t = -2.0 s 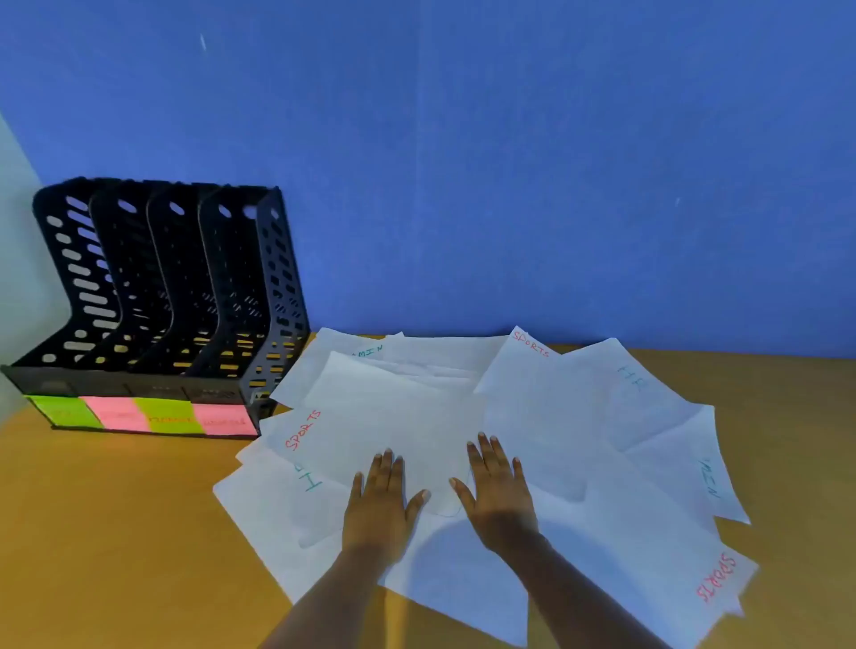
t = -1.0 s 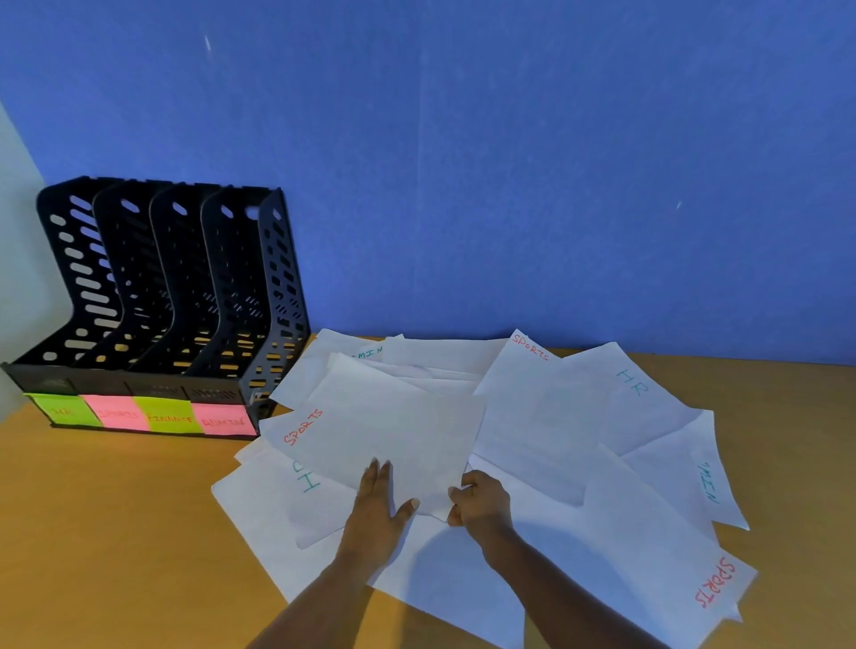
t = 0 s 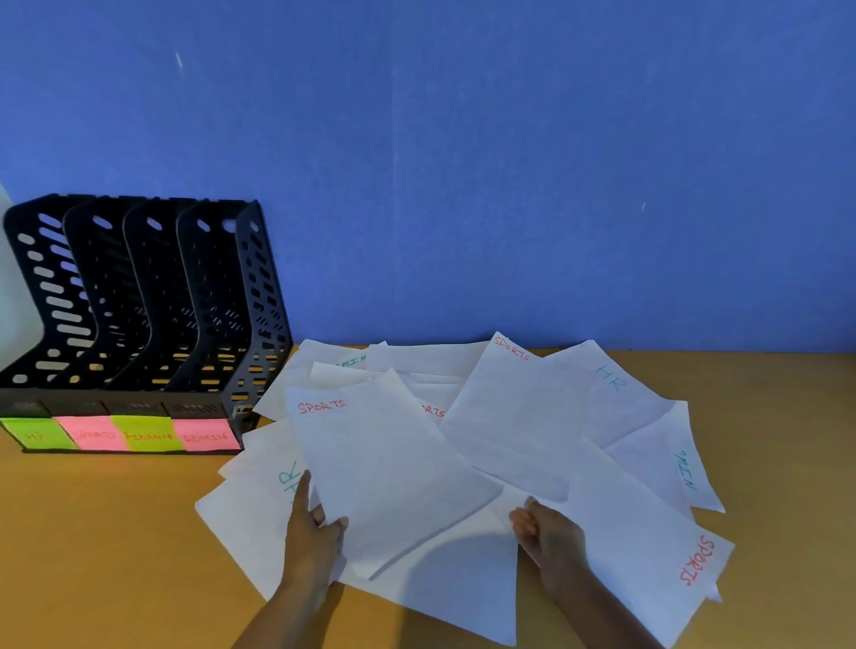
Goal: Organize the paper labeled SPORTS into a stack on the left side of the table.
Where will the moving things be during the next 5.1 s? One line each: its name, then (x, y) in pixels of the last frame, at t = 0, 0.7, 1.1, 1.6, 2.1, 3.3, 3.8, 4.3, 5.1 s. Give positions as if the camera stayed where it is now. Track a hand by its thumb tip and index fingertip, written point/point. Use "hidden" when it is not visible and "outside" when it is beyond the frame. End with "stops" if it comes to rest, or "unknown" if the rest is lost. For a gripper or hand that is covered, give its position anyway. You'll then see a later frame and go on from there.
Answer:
white sheet labeled SPORTS: (388, 468) (383, 471) (391, 473) (400, 548) hidden hidden hidden hidden hidden
white sheet labeled SPORTS: (522, 418) (521, 404) (539, 371) (413, 452) (405, 471) (390, 472) (370, 482) (368, 481) hidden
white sheet labeled SPORTS: (622, 529) (622, 529) (622, 529) (622, 529) (622, 529) (590, 496) (492, 458) (490, 460) (420, 498)
left hand: (342, 522)/(311, 471) (317, 522)/(308, 475) (325, 512)/(313, 473) (333, 483)/(336, 477) (349, 512)/(341, 479) (319, 521)/(314, 492) (322, 522)/(318, 492) (327, 517)/(324, 489) (335, 511)/(328, 488)
right hand: (523, 503)/(519, 508) (557, 478)/(552, 470) (576, 448)/(575, 434) (483, 511)/(480, 497) (477, 529)/(479, 510) (535, 500)/(509, 475) (517, 494)/(500, 493) (540, 489)/(549, 490) (498, 488)/(484, 468)

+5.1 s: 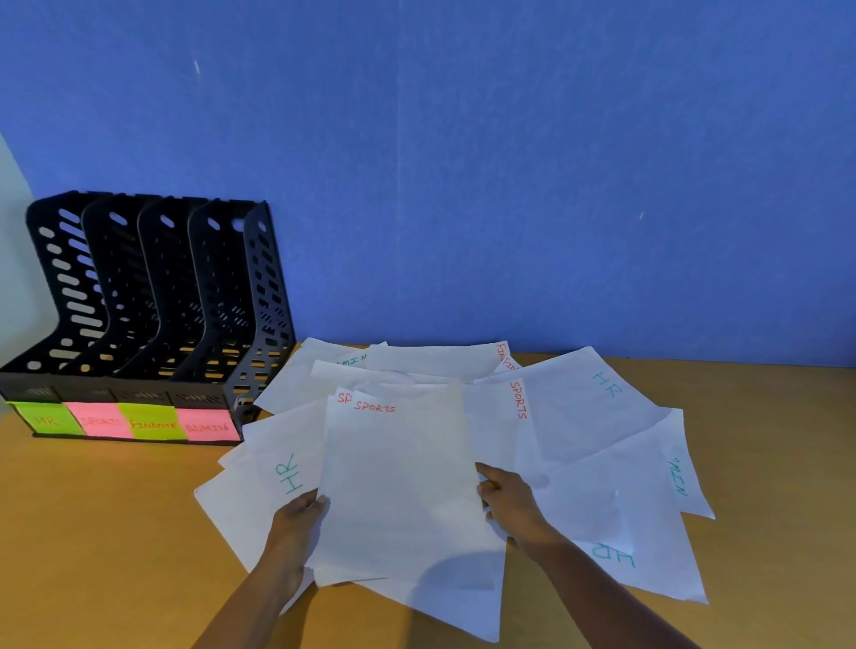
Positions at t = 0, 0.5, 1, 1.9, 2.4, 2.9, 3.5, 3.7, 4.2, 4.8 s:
white sheet labeled SPORTS: (405, 482) (363, 464) (365, 467) (385, 449) (370, 459) (364, 456) (357, 467) (366, 480) (376, 506) (332, 436)
white sheet labeled SPORTS: (448, 605) (445, 540) (468, 488) (466, 487) (437, 551) (433, 550) (430, 557) (434, 570) (440, 604) (468, 627)
white sheet labeled SPORTS: (508, 428) (508, 428) (508, 428) (508, 428) (508, 428) (485, 440) (487, 428) (500, 402) (528, 339) (396, 551)
left hand: (330, 502)/(323, 480) (290, 510)/(284, 489) (292, 508)/(287, 488) (324, 486)/(321, 453) (312, 493)/(311, 472) (309, 492)/(307, 473) (306, 500)/(305, 479) (313, 509)/(313, 483) (324, 520)/(323, 493) (349, 518)/(353, 499)
right hand: (490, 487)/(478, 467) (484, 507)/(511, 507) (510, 488)/(506, 486) (480, 470)/(472, 462) (531, 471)/(536, 465) (519, 470)/(539, 468) (554, 438)/(540, 441) (578, 396)/(561, 395) (617, 343)/(600, 357) (534, 416)/(527, 414)

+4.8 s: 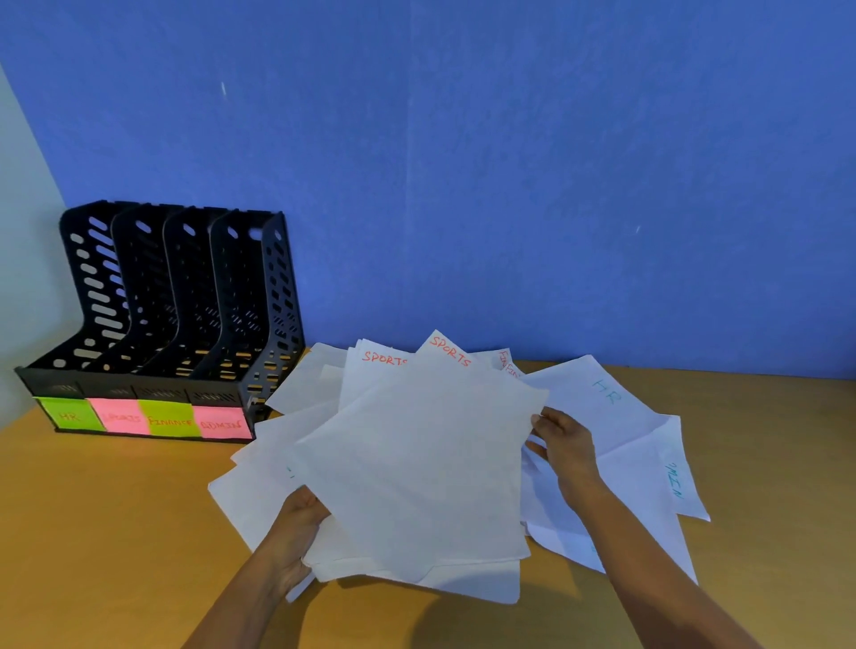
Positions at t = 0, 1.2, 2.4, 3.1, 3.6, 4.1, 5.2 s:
white sheet labeled SPORTS: (421, 455) (441, 423) (392, 377) (453, 450) (456, 446) (458, 456) (442, 445)
left hand: (360, 501)/(363, 487) (389, 463)/(392, 415) (367, 407)/(361, 389) (357, 479)/(351, 458) (371, 471)/(358, 448) (382, 475)/(367, 463) (357, 434)/(357, 433)
right hand: (534, 416)/(528, 414) (482, 441)/(496, 409) (461, 440)/(463, 426) (542, 498)/(535, 466) (530, 473)/(526, 464) (522, 484)/(535, 471) (540, 437)/(545, 417)

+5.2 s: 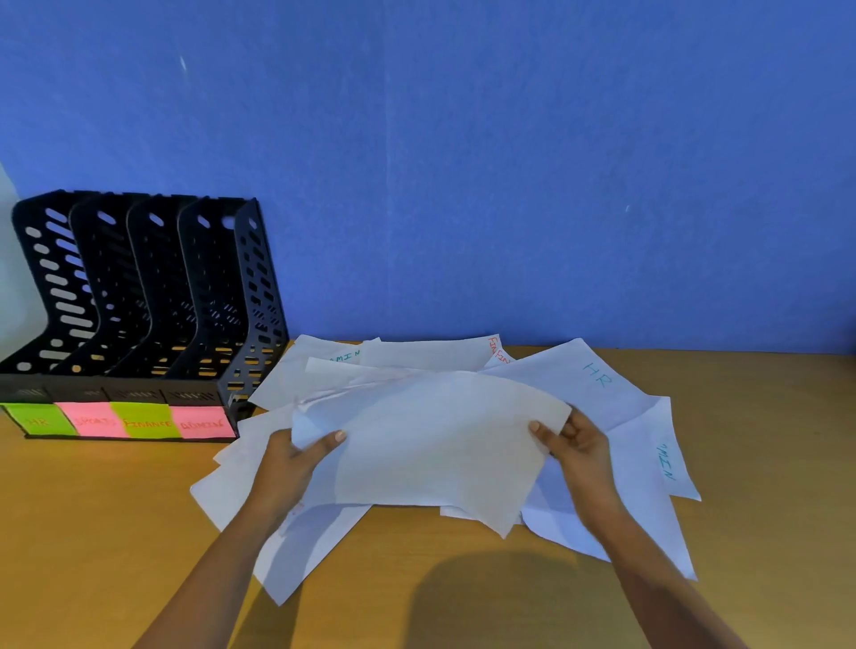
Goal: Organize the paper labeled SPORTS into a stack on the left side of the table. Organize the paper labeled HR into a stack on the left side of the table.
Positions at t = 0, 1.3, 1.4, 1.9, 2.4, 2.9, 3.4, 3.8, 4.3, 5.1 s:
white sheet labeled SPORTS: (428, 444) (325, 437) (279, 450) (11, 550) outside outside outside stops
white sheet labeled HR: (261, 442) (261, 442) (261, 442) (261, 442) (261, 442) (261, 442) (261, 442) (261, 442) (335, 445) (369, 418)
left hand: (342, 431)/(342, 430) (252, 457)/(263, 434) (200, 471)/(216, 447) outside outside outside (101, 480)/(96, 470) (258, 488)/(228, 472) (332, 525)/(310, 482) (318, 455)/(344, 446)
right hand: (531, 427)/(536, 406) (411, 438)/(406, 427) (367, 458)/(363, 446) (106, 570)/(117, 538) outside/(6, 570) outside (172, 529)/(168, 533) (353, 559)/(357, 538) (409, 520)/(418, 496) (459, 441)/(442, 468)

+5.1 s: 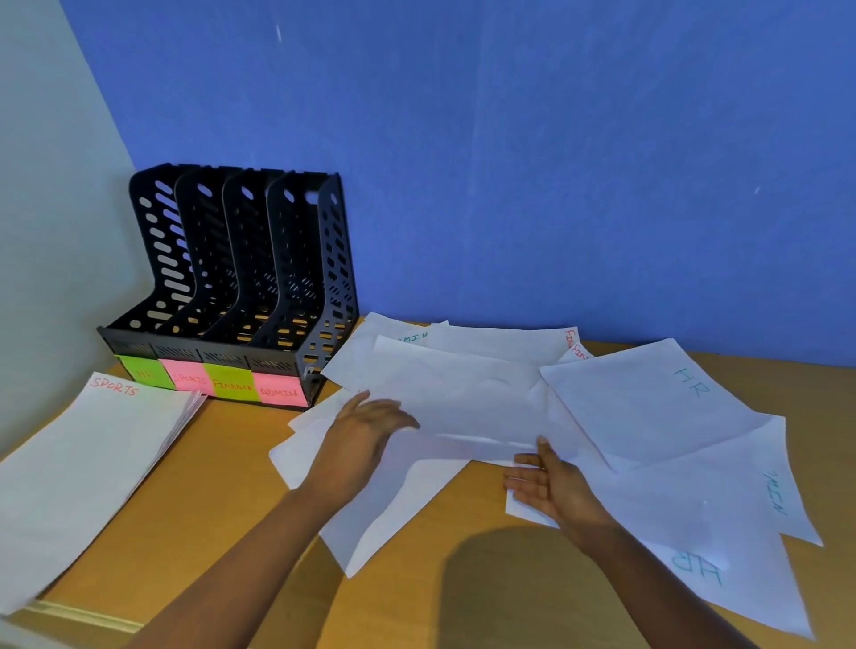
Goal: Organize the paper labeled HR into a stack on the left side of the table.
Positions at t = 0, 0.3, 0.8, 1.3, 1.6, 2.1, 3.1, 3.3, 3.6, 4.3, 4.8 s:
white sheet labeled HR: (448, 408) (488, 433) (468, 440) (531, 422) (538, 421) (575, 395) (490, 436) (469, 442) (459, 455) (461, 444) (462, 440)
white paper sheet: (374, 495) (374, 495) (374, 495) (373, 460) (373, 451) (410, 413) (411, 480) (393, 447) (379, 436) (385, 420) (390, 413)
left hand: (389, 437)/(416, 431) (376, 382)/(415, 383) (379, 420)/(354, 379) (420, 513)/(403, 450) (401, 506)/(416, 456) (395, 403)/(406, 393) (390, 445)/(398, 455) (406, 450)/(404, 456) (404, 485)/(393, 462) (403, 473)/(395, 452) (405, 467)/(399, 448)
right hand: (533, 440)/(513, 465) (570, 428)/(530, 449) (521, 467)/(529, 459) (573, 471)/(585, 453) (580, 469)/(594, 451) (600, 449)/(605, 427) (509, 475)/(523, 457) (486, 502)/(507, 477) (495, 505)/(512, 479) (613, 475)/(609, 462) (616, 463)/(613, 472)

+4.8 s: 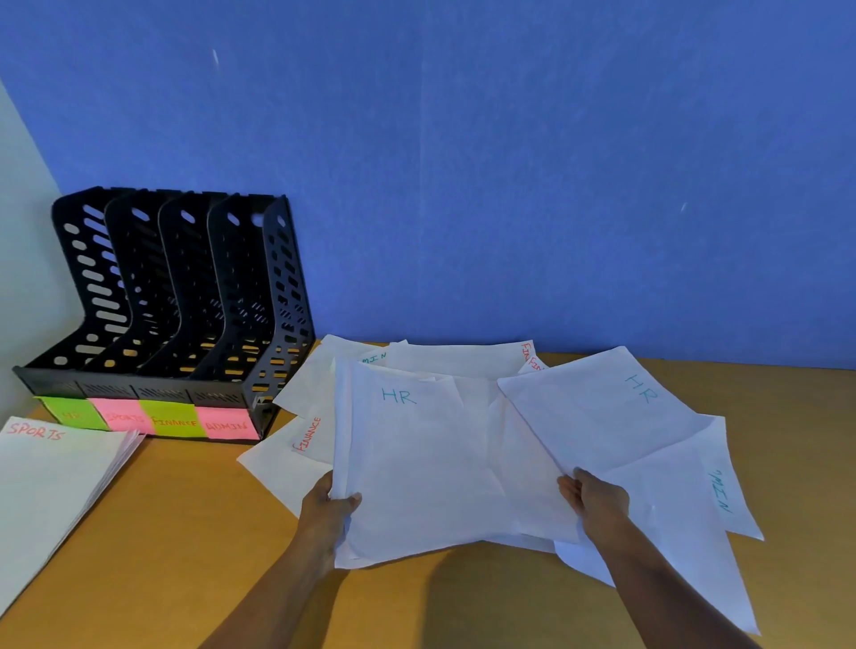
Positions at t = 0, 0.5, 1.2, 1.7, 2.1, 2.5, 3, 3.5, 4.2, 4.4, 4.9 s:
white sheet labeled HR: (421, 462) (425, 458) (435, 519) hidden hidden hidden hidden hidden hidden hidden hidden
white paper sheet: (342, 442) (350, 444) (360, 445) hidden hidden hidden hidden hidden hidden hidden hidden
white sheet labeled HR: (599, 408) (584, 398) (450, 428) (440, 458) (433, 457) (440, 459) (440, 464) (432, 472) hidden hidden hidden
white sheet labeled HR: (542, 482) (542, 482) (542, 482) (542, 482) (542, 482) (600, 472) (592, 472) (520, 393) (449, 476) (447, 475) (441, 472)
left hand: (362, 496)/(356, 476) (371, 489)/(369, 477) (384, 486)/(387, 483) (394, 498)/(384, 484) (380, 502)/(371, 484) (386, 504)/(376, 488) (379, 502)/(371, 491) (377, 505)/(372, 497) (394, 502)/(382, 499) (391, 514)/(380, 501) (390, 507)/(381, 495)
right hand: (572, 473)/(570, 483) (569, 469)/(569, 466) (519, 496)/(507, 489) (522, 503)/(501, 499) (591, 506)/(597, 487) (595, 514)/(658, 502) (602, 465)/(610, 459) (532, 376)/(524, 359) (505, 473)/(504, 465) (508, 472)/(513, 457) (550, 512)/(559, 480)

